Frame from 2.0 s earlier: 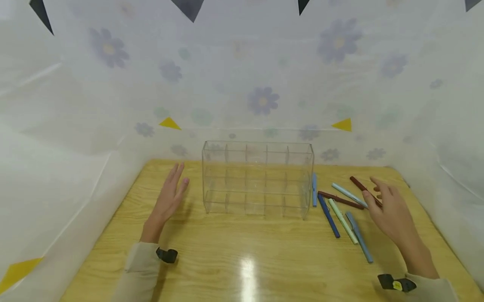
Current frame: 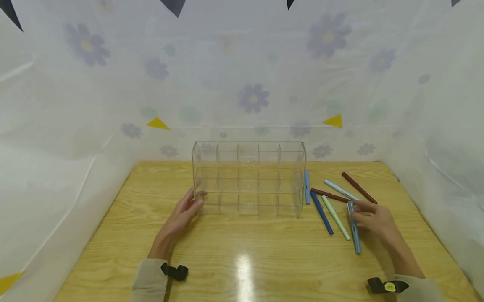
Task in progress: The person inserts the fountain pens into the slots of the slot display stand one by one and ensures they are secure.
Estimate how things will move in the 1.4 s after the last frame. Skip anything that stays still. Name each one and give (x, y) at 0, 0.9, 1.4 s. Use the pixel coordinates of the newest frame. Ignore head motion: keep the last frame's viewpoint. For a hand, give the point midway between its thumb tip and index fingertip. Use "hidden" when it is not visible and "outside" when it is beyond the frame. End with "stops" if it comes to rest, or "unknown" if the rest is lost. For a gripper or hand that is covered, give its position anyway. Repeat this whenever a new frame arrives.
steel blue fountain pen: (354, 227) (340, 202) (327, 186)
right hand: (353, 209) (348, 184) (337, 168)

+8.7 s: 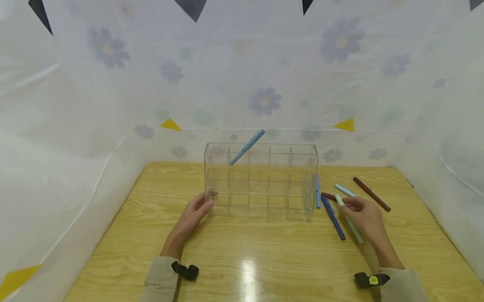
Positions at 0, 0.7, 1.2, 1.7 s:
mint green fountain pen: (349, 219) (351, 201) (344, 201) (333, 181)
right hand: (344, 204) (352, 187) (345, 180) (345, 162)

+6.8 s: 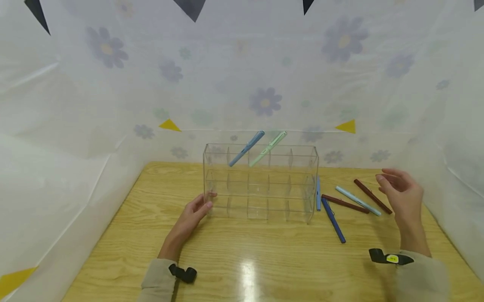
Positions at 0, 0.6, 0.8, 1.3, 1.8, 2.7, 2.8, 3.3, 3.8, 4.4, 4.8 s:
dark red fountain pen: (373, 196) (373, 196) (373, 196) (372, 196) (378, 189) (371, 171) (367, 171) (360, 166) (344, 159) (331, 144) (316, 133)
right hand: (382, 174) (380, 187) (375, 190) (376, 195) (380, 188) (372, 172) (369, 172) (360, 164) (344, 150) (336, 124) (331, 118)

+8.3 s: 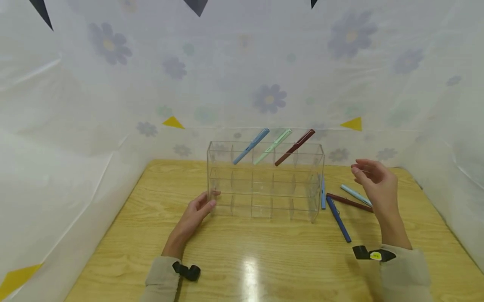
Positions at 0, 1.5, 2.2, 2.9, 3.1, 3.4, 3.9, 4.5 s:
pale blue fountain pen: (364, 200) (361, 199) (363, 190) (365, 181) (362, 180) (356, 178) (335, 188) (299, 184)
right hand: (357, 166) (354, 192) (359, 184) (363, 171) (362, 169) (356, 167) (344, 162) (325, 149)

